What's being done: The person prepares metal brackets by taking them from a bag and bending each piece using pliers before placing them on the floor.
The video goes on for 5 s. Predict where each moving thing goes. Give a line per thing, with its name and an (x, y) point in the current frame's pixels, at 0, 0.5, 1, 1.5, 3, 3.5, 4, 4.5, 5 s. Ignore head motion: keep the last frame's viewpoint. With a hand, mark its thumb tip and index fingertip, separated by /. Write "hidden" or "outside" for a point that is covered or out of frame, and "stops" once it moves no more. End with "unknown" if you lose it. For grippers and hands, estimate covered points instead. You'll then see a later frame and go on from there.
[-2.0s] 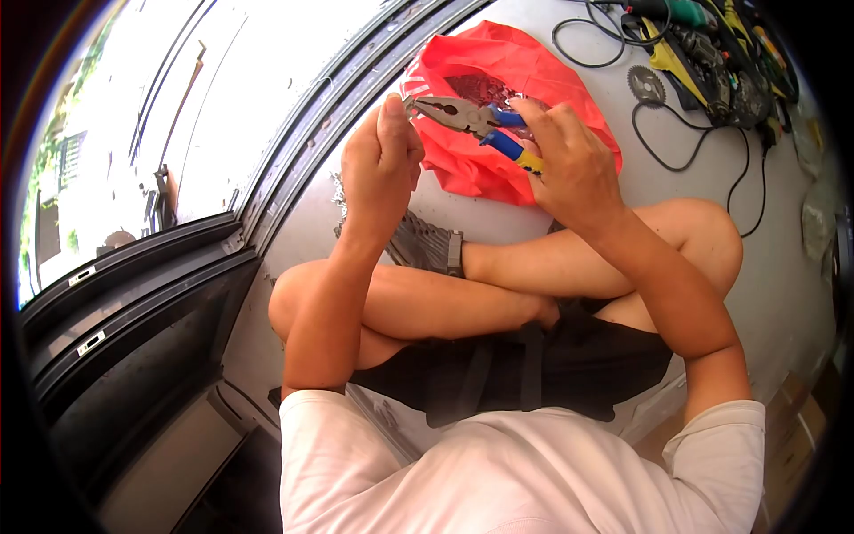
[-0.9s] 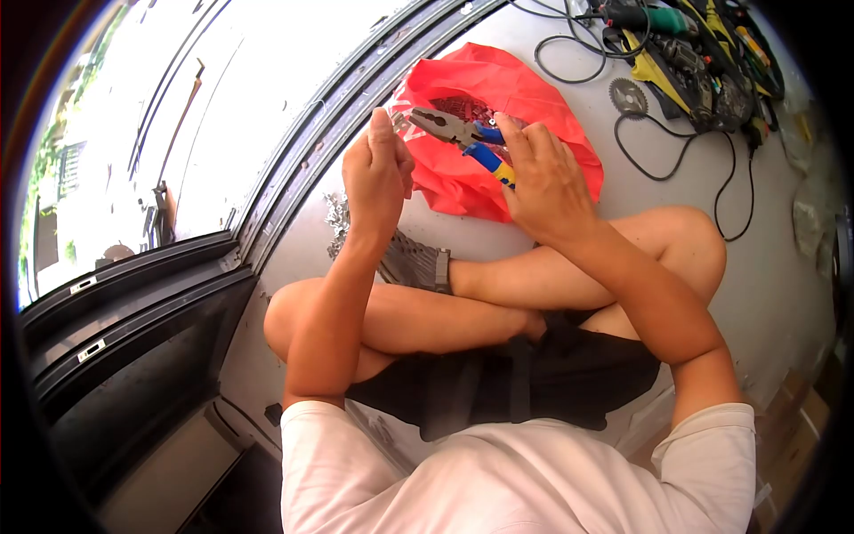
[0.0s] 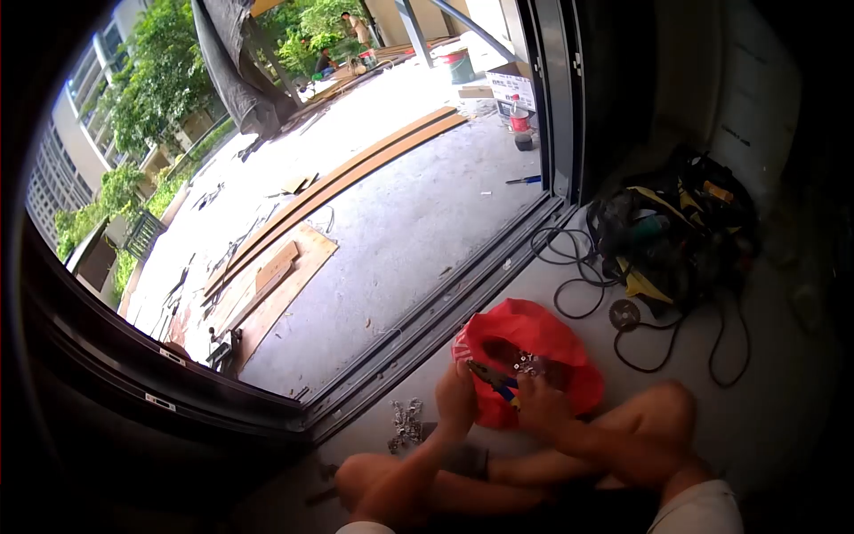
pliers with blue and yellow handles: (499, 384) (502, 377) (482, 409) (491, 415) (497, 389) (492, 386) (493, 396) (512, 366) (498, 410)
small metal bracket: hidden hidden hidden (444, 357) (459, 369) (461, 365) (458, 376) (443, 379) hidden
left hand: (469, 368)/(465, 367) (455, 356)/(457, 363) (445, 351)/(448, 353) (446, 362)/(441, 350) (464, 374)/(457, 368) (461, 367)/(456, 372) (459, 374)/(451, 386) (426, 378)/(442, 386) (399, 358)/(395, 375)
right hand: (520, 399)/(524, 381) (510, 394)/(520, 377) (499, 424)/(502, 411) (503, 438)/(498, 430) (510, 412)/(509, 390) (515, 408)/(513, 385) (518, 416)/(513, 389) (517, 390)/(517, 375) (523, 422)/(521, 409)

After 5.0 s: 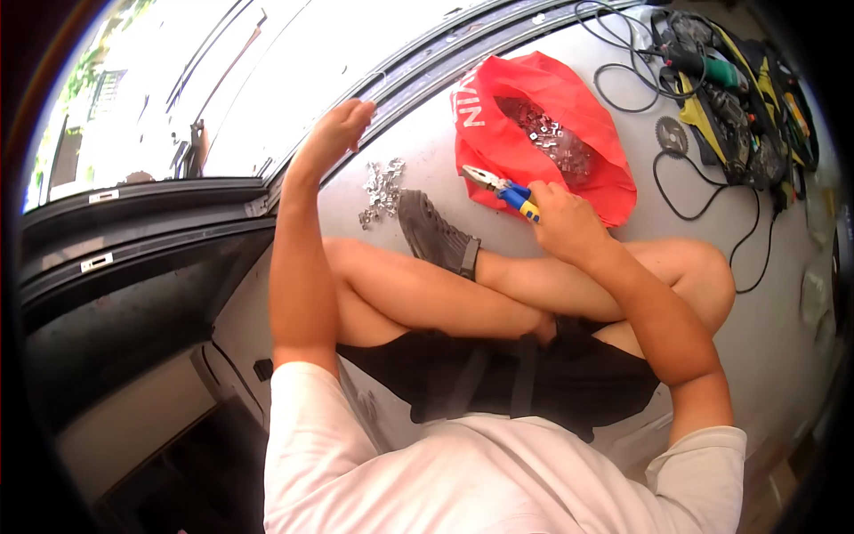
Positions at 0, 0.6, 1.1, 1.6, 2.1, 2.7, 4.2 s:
pliers with blue and yellow handles: (507, 191) (527, 152) (523, 187) (524, 189) (530, 183) (542, 137) (516, 138)
small metal bracket: hidden hidden hidden hidden (527, 111) (483, 101) (465, 122)
left hand: (372, 101)/(367, 126) (360, 139)/(353, 150) (498, 118)/(502, 112) (521, 123)/(521, 121) (519, 115)/(510, 113) (465, 101)/(488, 95) (455, 112)/(472, 125)
right hand: (537, 216)/(538, 197) (541, 187)/(552, 170) (515, 225)/(526, 233) (527, 221)/(523, 226) (526, 223)/(523, 228) (543, 181)/(550, 167) (547, 180)/(548, 125)

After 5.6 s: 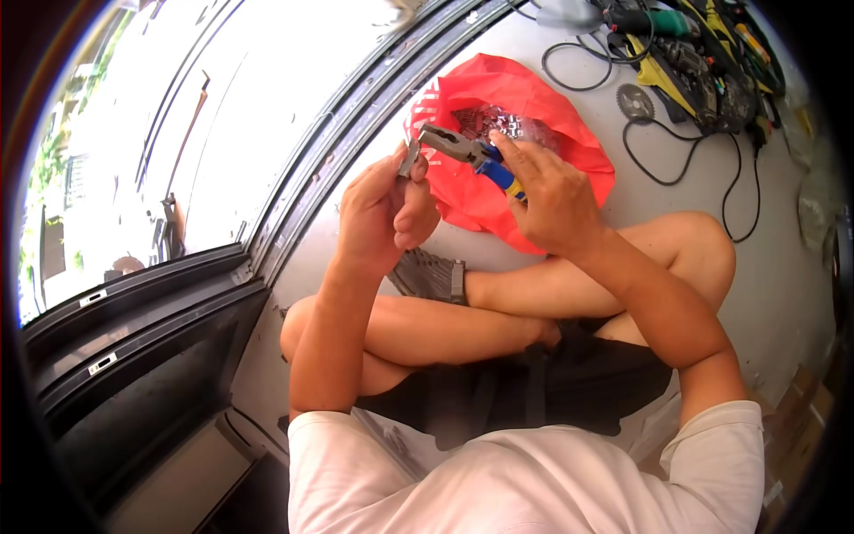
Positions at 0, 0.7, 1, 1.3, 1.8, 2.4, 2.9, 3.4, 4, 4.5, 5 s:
pliers with blue and yellow handles: (480, 158) (475, 168) (472, 171) (466, 175) (465, 184) (470, 163) (475, 164) (476, 184) (484, 188) stops
small metal bracket: (410, 158) (410, 161) (409, 149) (403, 159) (403, 170) (373, 158) (363, 141) (412, 159) (415, 165) (416, 178) (425, 178)
left hand: (389, 147)/(417, 173) (393, 142)/(425, 172) (422, 153)/(403, 164) (402, 159)/(400, 175) (395, 169)/(401, 175) (325, 164)/(384, 166) (341, 132)/(364, 135) (410, 169)/(396, 145) (411, 173)/(404, 155) (402, 185)/(407, 163) (412, 192)/(424, 172)
right hand: (518, 188)/(493, 130) (507, 196)/(499, 155) (508, 190)/(508, 170) (505, 195)/(500, 158) (503, 209)/(498, 170) (487, 221)/(476, 212) (486, 212)/(480, 200) (496, 224)/(490, 207) (504, 224)/(494, 178) (521, 215)/(493, 172) (528, 216)/(513, 182)

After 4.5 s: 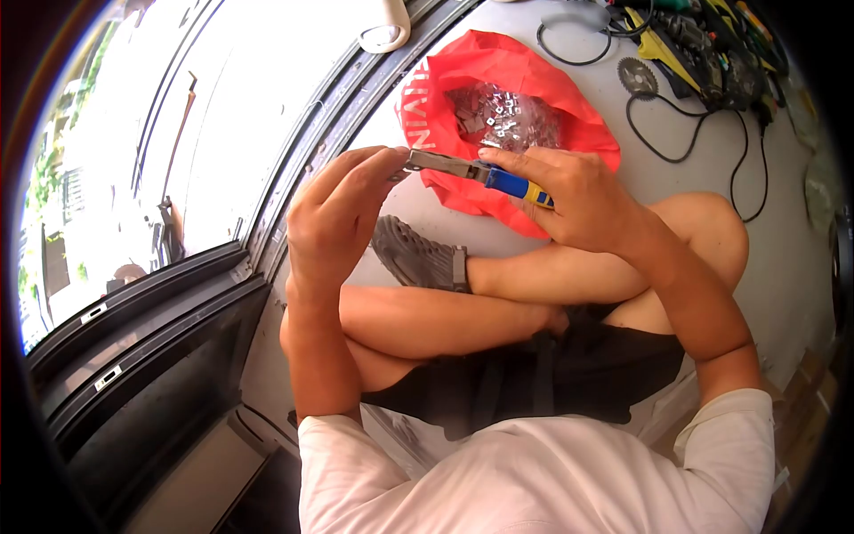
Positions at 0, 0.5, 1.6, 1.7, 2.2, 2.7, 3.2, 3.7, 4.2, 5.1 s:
pliers with blue and yellow handles: (486, 175) (484, 174) (476, 165) (481, 165) (481, 161) (511, 106) (575, 69) (574, 72) (483, 123) (489, 127)
small metal bracket: (404, 166) (414, 165) (411, 161) (392, 153) hidden hidden hidden hidden hidden hidden
small metal bracket: hidden hidden hidden hidden hidden hidden hidden hidden (403, 117) (381, 141)
left hand: (390, 174)/(393, 151) (401, 181)/(412, 159) (396, 146)/(400, 172) (376, 139)/(382, 173) (334, 160)/(331, 174) (346, 154)/(337, 154) (486, 108)/(491, 94) (486, 113)/(486, 94) (424, 130)/(418, 106) (361, 137)/(392, 107)
right hand: (522, 199)/(489, 154) (530, 199)/(512, 164) (522, 169)/(503, 147) (521, 171)/(504, 149) (514, 181)/(502, 154) (521, 150)/(524, 143) (559, 112)/(554, 105) (558, 112)/(552, 105) (499, 164)/(495, 151) (493, 175)/(475, 160)

